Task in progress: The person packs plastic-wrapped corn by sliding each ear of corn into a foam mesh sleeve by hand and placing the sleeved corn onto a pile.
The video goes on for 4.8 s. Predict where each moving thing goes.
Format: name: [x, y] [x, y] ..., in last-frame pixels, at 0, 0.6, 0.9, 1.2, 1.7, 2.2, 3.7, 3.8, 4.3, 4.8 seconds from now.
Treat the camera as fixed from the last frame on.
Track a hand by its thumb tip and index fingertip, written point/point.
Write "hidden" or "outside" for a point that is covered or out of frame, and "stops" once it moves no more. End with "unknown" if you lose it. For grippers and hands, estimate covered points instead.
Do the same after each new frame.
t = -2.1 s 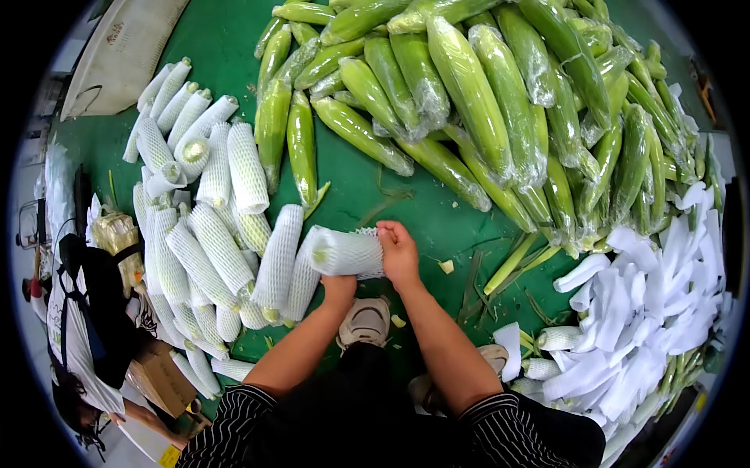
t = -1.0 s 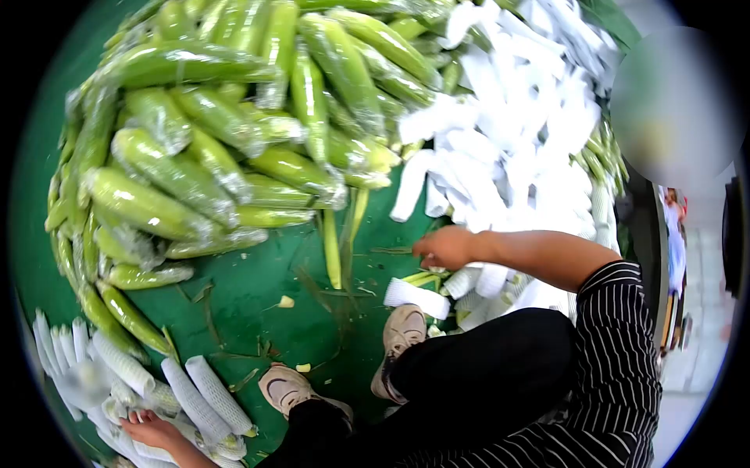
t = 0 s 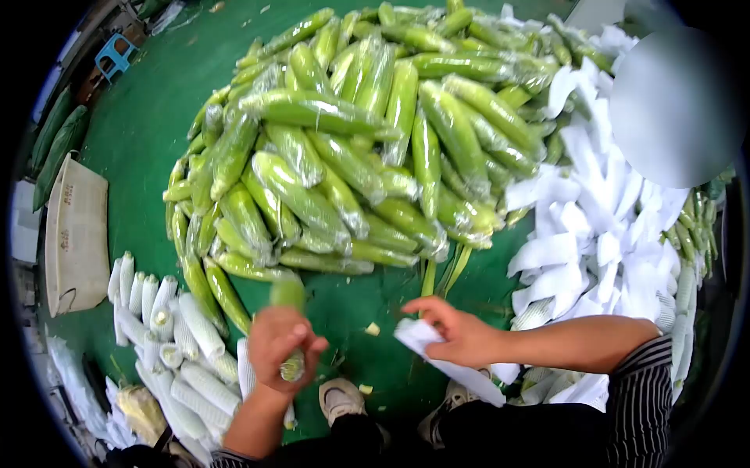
plastic-wrapped corn ear: [288, 328] [278, 325] [299, 349] [307, 355] [309, 326] [206, 385] [202, 367] stops
white foam mesh sleeve: [449, 360] [302, 361] [350, 332] [345, 316] [306, 315] [206, 385] [202, 367] stops
plastic-wrapped corn ear: [252, 268] [252, 268] [252, 268] [252, 268] [252, 268] [252, 268] [326, 346] [347, 343] [290, 325] [298, 329]
white foam mesh sleeve: hidden hidden hidden hidden hidden hidden [477, 304] [430, 347] [357, 377] [319, 366]
left hand: [334, 333]/[305, 314] [281, 316]/[282, 311] [319, 348]/[316, 335] [289, 352]/[297, 328] [283, 329]/[287, 323] [299, 355]/[292, 349] [350, 339]/[339, 316] [369, 339]/[363, 313] [309, 311]/[305, 317] [316, 332]/[309, 318]
right hand: [419, 346]/[410, 316] [297, 343]/[306, 335] [312, 322]/[301, 299] [322, 313]/[315, 308] [319, 311]/[315, 309] [245, 370]/[245, 363] [449, 273]/[450, 271] [384, 284]/[376, 286] [334, 329]/[338, 317] [325, 314]/[317, 288]

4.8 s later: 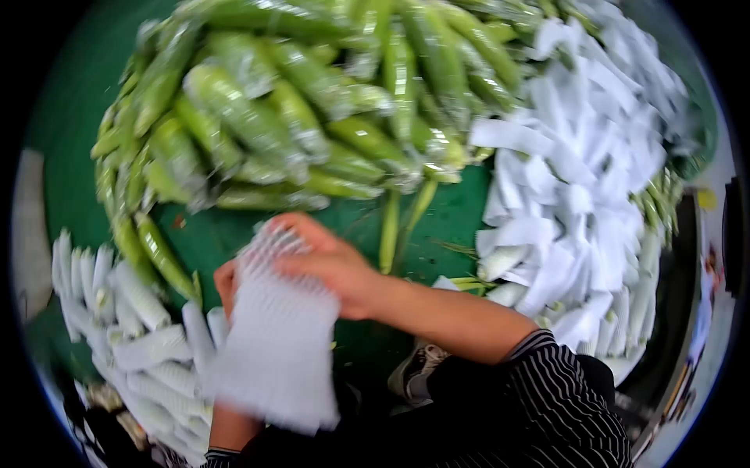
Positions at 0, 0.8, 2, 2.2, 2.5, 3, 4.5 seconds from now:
plastic-wrapped corn ear: [246, 287] [262, 281] [166, 367] hidden hidden hidden hidden
white foam mesh sleeve: [279, 333] [277, 267] [177, 370] hidden hidden hidden hidden
bunch of white foam sleeves: [539, 181] [539, 181] [539, 181] [539, 181] [539, 181] [550, 166] [484, 200]
small wrapped corn ear: hidden hidden hidden hidden hidden [536, 161] [452, 261]
left hand: [269, 288]/[258, 270] [239, 276]/[244, 266] [239, 306]/[243, 292] [275, 309]/[276, 301] [293, 304]/[293, 296] [328, 305]/[327, 299] [338, 302]/[338, 298]
right hand: [280, 263]/[267, 228] [273, 245]/[267, 245] [176, 326]/[179, 315] [215, 394]/[203, 377] [450, 276]/[434, 260] [541, 185]/[558, 152] [491, 194]/[485, 171]

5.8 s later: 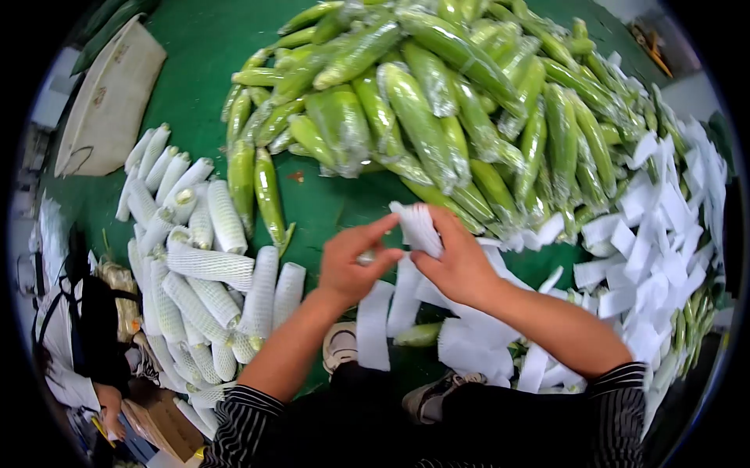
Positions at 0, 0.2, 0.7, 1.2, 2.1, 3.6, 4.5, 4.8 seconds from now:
plastic-wrapped corn ear: [366, 255] [337, 243] [358, 257] [321, 256] [290, 276] [181, 348] stops
white foam mesh sleeve: [418, 234] [373, 262] [365, 297] [336, 310] [364, 260] [181, 348] stops
plastic-wrapped corn ear: [270, 197] [270, 197] [270, 197] [270, 197] [270, 197] [267, 229] [294, 232] [297, 239]
white foam mesh sleeve: hidden hidden hidden hidden [335, 310] [366, 336] [292, 244] [290, 253]
left hand: [394, 249]/[386, 213] [362, 236]/[353, 206] [368, 257]/[364, 245] [332, 250]/[325, 242] [276, 263]/[287, 256] [260, 242]/[247, 220] [306, 220]/[305, 222] [296, 238]/[312, 226]
right hand: [422, 259]/[417, 212] [357, 261]/[362, 197] [366, 284]/[377, 222] [381, 241]/[388, 239] [327, 236]/[324, 233] [378, 323]/[374, 318] [309, 244]/[311, 215] [317, 255]/[327, 235]

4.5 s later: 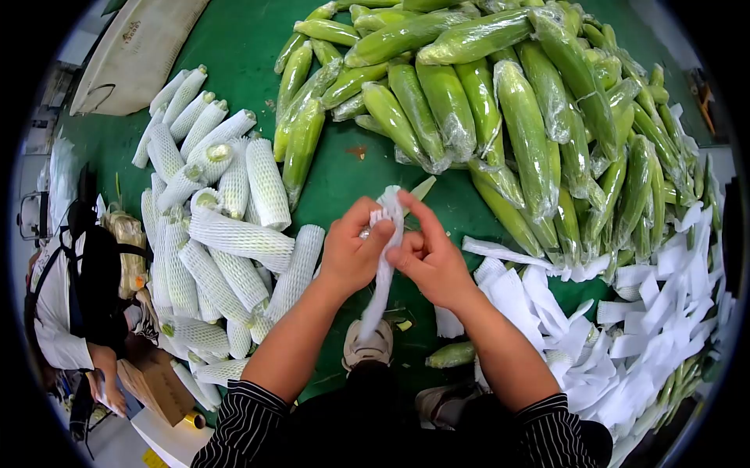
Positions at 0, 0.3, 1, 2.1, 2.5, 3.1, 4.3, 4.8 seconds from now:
plastic-wrapped corn ear: [369, 232] [378, 246] [341, 263] [197, 183] stops
white foam mesh sleeve: [384, 260] [389, 281] [350, 250] [197, 183] stops
plastic-wrapped corn ear: [301, 150] [301, 150] [301, 150] [302, 123] [366, 225] [360, 252] [334, 257] [169, 266]
white foam mesh sleeve: [449, 318] [449, 318] [449, 318] [445, 297] [427, 275] [412, 203] [340, 257] [169, 266]
left hand: [394, 224]/[385, 221] [389, 251]/[395, 230] [325, 241]/[347, 225] [322, 128]/[300, 109] [384, 216]/[375, 198] [376, 268]/[387, 244] [353, 260]/[356, 250] [368, 281]/[365, 265]
right hand: [393, 255]/[396, 216] [403, 271]/[424, 252] [393, 221]/[387, 212] [442, 273]/[443, 248] [448, 266]/[457, 261] [402, 218]/[394, 206] [374, 229]/[372, 228] [330, 314]/[318, 297]

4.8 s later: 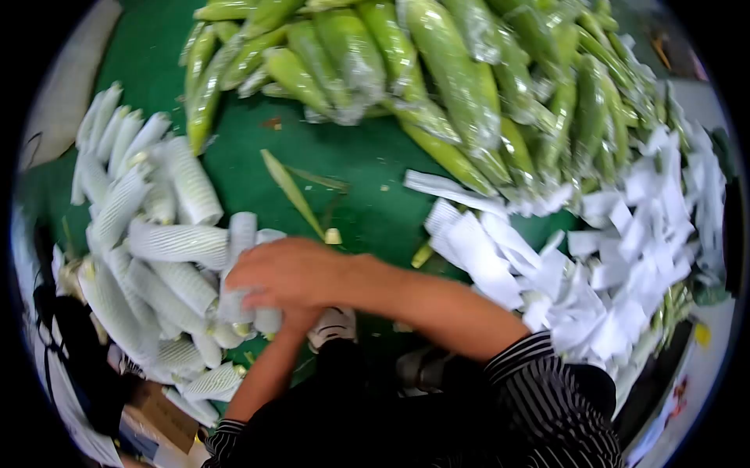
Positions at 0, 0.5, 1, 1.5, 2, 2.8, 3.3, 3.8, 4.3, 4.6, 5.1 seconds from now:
plastic-wrapped corn ear: [211, 94] [215, 76] [288, 182] [372, 181] [405, 199] [341, 240] [374, 248] [369, 266] [184, 369] hidden hidden
white foam mesh sleeve: hidden [456, 222] [462, 226] [430, 226] [465, 237] [345, 310] [422, 191] [365, 257] [184, 369] hidden hidden
white foam mesh sleeve: [451, 191] [451, 191] [451, 191] [451, 191] [451, 191] [451, 191] [451, 191] [451, 191] [451, 191] [444, 177] [395, 259]
left hand: [308, 257]/[301, 241] [213, 117]/[186, 100] [276, 161]/[237, 144] [378, 140]/[331, 131] [399, 206]/[396, 176] [355, 228]/[341, 218] [360, 265]/[365, 233] [318, 251]/[331, 239] [336, 256]/[335, 251] [350, 199]/[348, 181] [346, 118]/[314, 72]
right hand: [264, 305]/[248, 290] [459, 234]/[447, 217] [446, 224]/[443, 218] [396, 216]/[403, 208] [425, 172]/[423, 183] [359, 260]/[384, 243] [397, 201]/[381, 168] [368, 222]/[354, 215] [264, 317]/[253, 303] [434, 211]/[424, 184] [378, 267]/[375, 251]

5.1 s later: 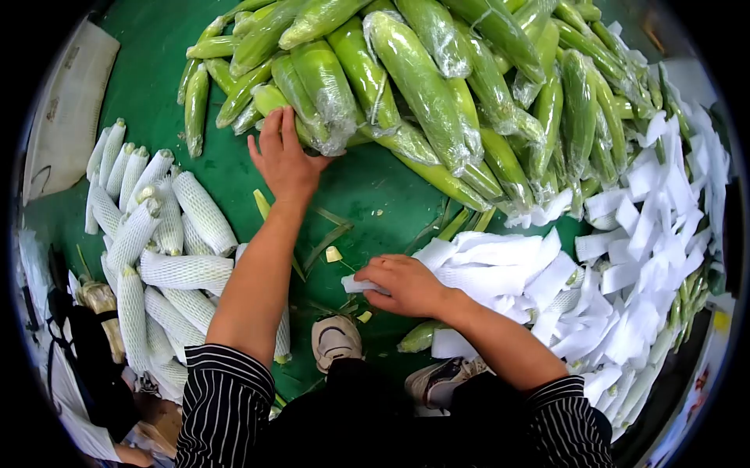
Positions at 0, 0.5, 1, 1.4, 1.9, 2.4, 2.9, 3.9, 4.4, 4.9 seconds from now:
plastic-wrapped corn ear: [285, 115] [202, 172] [312, 261] [322, 280] [317, 264] [336, 292] [319, 281] [262, 273] [188, 392] [188, 392]
white foam mesh sleeve: [381, 284] [398, 270] [348, 324] [353, 336] [343, 353] [420, 276] [376, 362] [265, 274] [188, 392] [188, 392]
plastic-wrapped corn ear: hidden hidden [286, 180] [286, 180] [286, 180] [286, 180] [286, 180] [286, 180] [286, 180] [279, 207]
left hand: [332, 149]/[294, 109] [220, 148]/[191, 127] [339, 241]/[333, 256] [337, 263]/[336, 271] [329, 272]/[326, 251] [360, 310]/[356, 286] [336, 286]/[333, 267] [311, 285]/[302, 273] [319, 265]/[304, 248] [272, 246]/[252, 219]
right hand: [370, 291]/[366, 276] [383, 243]/[387, 210] [355, 285]/[355, 250] [362, 297]/[383, 288] [358, 294]/[360, 247] [365, 245]/[373, 236] [340, 252]/[342, 255] [323, 249]/[329, 256] [348, 306]/[343, 287] [429, 308]/[428, 300]

